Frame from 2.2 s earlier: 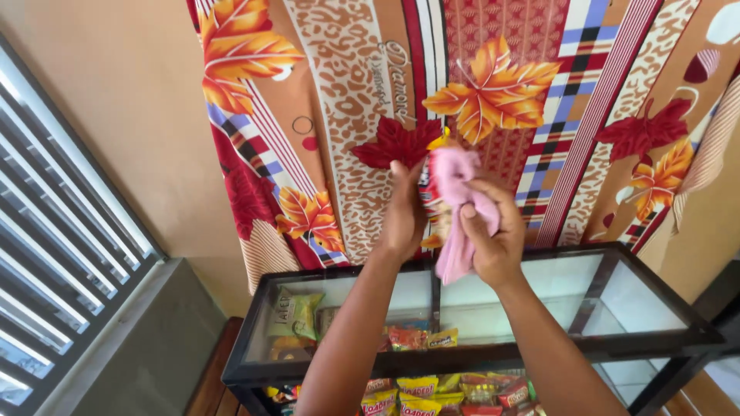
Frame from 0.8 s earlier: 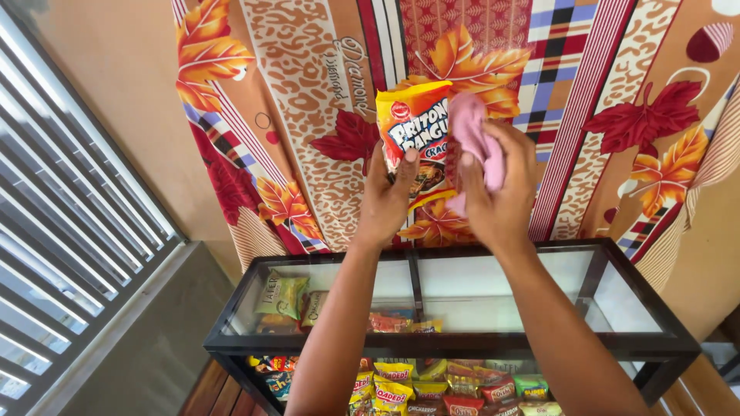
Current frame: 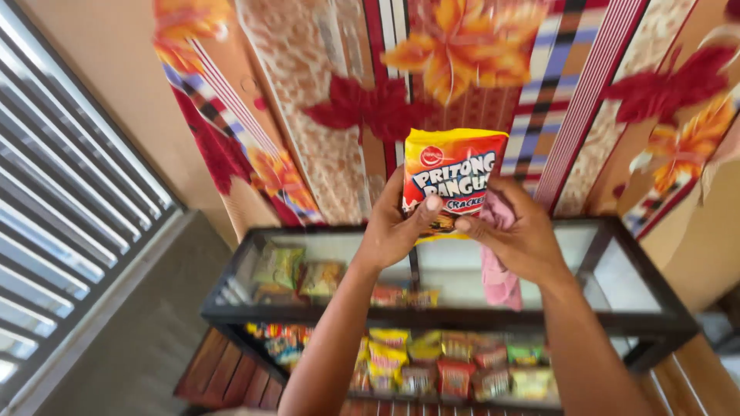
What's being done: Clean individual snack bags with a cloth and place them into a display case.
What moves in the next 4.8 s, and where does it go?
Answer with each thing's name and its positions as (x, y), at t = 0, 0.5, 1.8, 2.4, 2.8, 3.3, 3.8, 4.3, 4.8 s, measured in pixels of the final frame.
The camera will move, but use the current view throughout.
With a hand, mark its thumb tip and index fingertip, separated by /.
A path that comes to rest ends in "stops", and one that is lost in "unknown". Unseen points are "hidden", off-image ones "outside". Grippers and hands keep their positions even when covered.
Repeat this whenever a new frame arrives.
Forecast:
pink cloth: (499, 248) outside (448, 358) (442, 341) (440, 347) (446, 347) outside outside outside
yellow-red Pritong Bangus cracker bag: (451, 185) (482, 414) (436, 334) (428, 324) (426, 327) (427, 338) (427, 338) hidden hidden
left hand: (434, 196)/(435, 166) outside/(465, 388) (430, 342)/(416, 329) (431, 334)/(419, 327) (426, 337)/(422, 334) (430, 347)/(415, 344) outside outside outside
right hand: (462, 221)/(471, 179) outside/(484, 400) (439, 342)/(443, 341) (432, 332)/(437, 326) (431, 344)/(437, 337) (439, 348)/(447, 342) outside outside outside

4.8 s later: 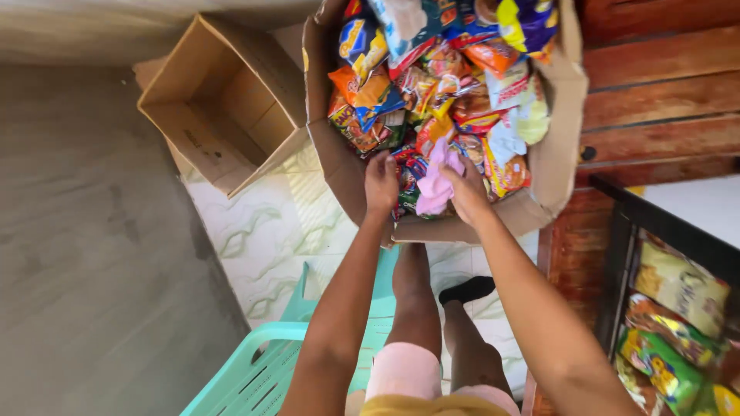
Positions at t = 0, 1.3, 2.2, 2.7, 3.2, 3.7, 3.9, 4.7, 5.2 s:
pink cloth: (438, 179) (504, 226) hidden hidden hidden hidden hidden hidden hidden
orange Oishi Potato Fries bag: (364, 92) (473, 187) hidden hidden hidden hidden hidden hidden hidden
left hand: (391, 158)/(389, 155) (464, 197)/(464, 167) unknown
right hand: (443, 166)/(447, 153) (462, 279)/(496, 220) unknown

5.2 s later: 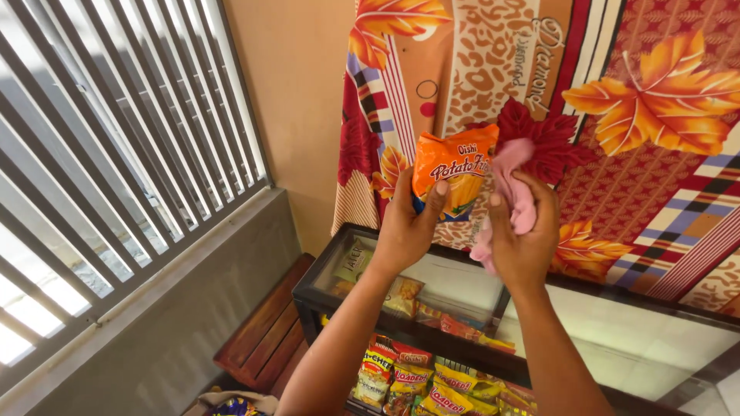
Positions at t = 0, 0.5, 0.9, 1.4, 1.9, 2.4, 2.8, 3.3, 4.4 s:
pink cloth: (510, 202) (464, 319) outside outside outside outside outside outside outside
orange Oishi Potato Fries bag: (453, 173) (436, 254) outside outside outside (508, 397) (503, 395) (503, 398) outside
left hand: (447, 189)/(437, 167) (412, 262)/(413, 232) outside outside outside outside/(470, 409) outside/(471, 407) outside outside
right hand: (492, 198)/(507, 177) (459, 279)/(475, 250) outside outside outside outside/(513, 409) outside/(515, 412) outside outside

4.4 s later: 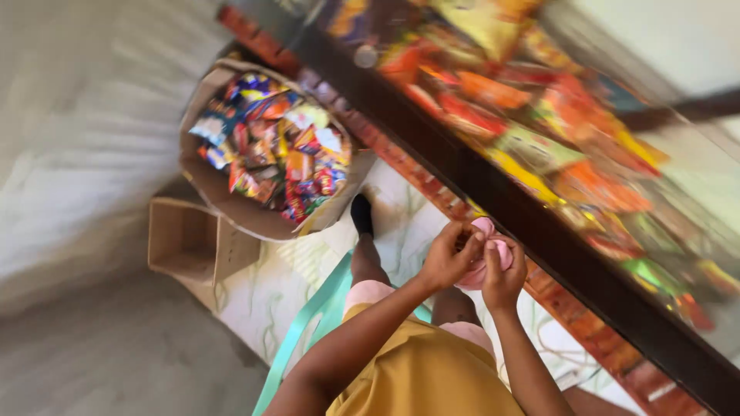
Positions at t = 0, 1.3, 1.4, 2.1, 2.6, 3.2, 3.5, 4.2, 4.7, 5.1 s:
pink cloth: (486, 252) (255, 211) (261, 217) (241, 185) (223, 166) hidden hidden hidden hidden hidden
red-orange Sakto corn chips bag: (246, 181) (228, 209) (225, 207) (172, 166) outside hidden hidden hidden hidden hidden
left hand: (479, 236)/(477, 235) (258, 226)/(250, 226) (261, 227)/(259, 225) (222, 189)/(243, 192) (21, 123)/(36, 16) unknown
right hand: (491, 244)/(495, 235) (250, 213)/(253, 199) (254, 214)/(258, 203) (230, 183)/(246, 159) (171, 167)/(230, 82) unknown

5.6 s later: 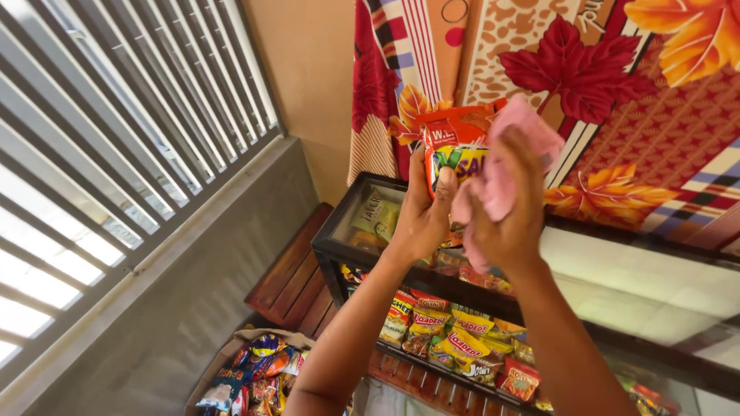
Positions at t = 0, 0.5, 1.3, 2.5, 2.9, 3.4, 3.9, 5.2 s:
pink cloth: (506, 173) (533, 324) outside (541, 360) (554, 353) (545, 353) (541, 352) (543, 399)
red-orange Sakto corn chips bag: (458, 162) (542, 261) outside (519, 341) (516, 337) (509, 342) (517, 334) (529, 343)
left hand: (448, 174)/(438, 144) (518, 260)/(501, 226) outside (523, 361)/(506, 335) (518, 359)/(500, 337) (512, 361)/(500, 344) (523, 375)/(512, 358) (492, 391)/(451, 371)
right hand: (477, 182)/(500, 144) (520, 307)/(541, 270) outside (540, 352)/(541, 342) (543, 355)/(559, 338) (534, 350)/(554, 332) (535, 345)/(551, 332) (537, 400)/(549, 390)

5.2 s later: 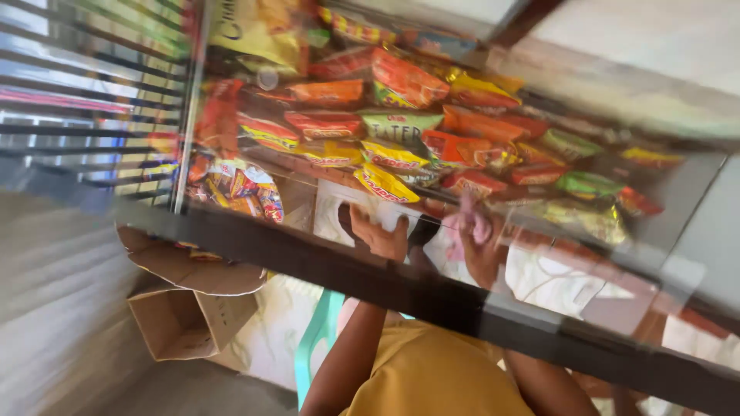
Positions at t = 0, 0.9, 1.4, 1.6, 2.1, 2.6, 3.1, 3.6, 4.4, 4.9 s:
pink cloth: (468, 225) (272, 308) (291, 270) (289, 264) (257, 269) (257, 267) (265, 273) (157, 336) hidden hidden
green Chicharron snack bag: (252, 285) (252, 285) (252, 285) (252, 285) (256, 283) (270, 265) (275, 264) (178, 297) hidden hidden
left hand: (408, 220)/(354, 207) (270, 303)/(275, 299) (283, 277)/(284, 276) (275, 267)/(274, 265) (241, 287)/(226, 296) (259, 278)/(240, 277) (237, 285)/(248, 277) (115, 355)/(116, 334) unknown
right hand: (460, 227)/(479, 212) (263, 304)/(269, 287) (276, 259)/(283, 250) (275, 253)/(280, 243) (251, 268)/(256, 260) (245, 280)/(253, 257) (248, 269)/(252, 264) (133, 332)/(146, 318) unknown

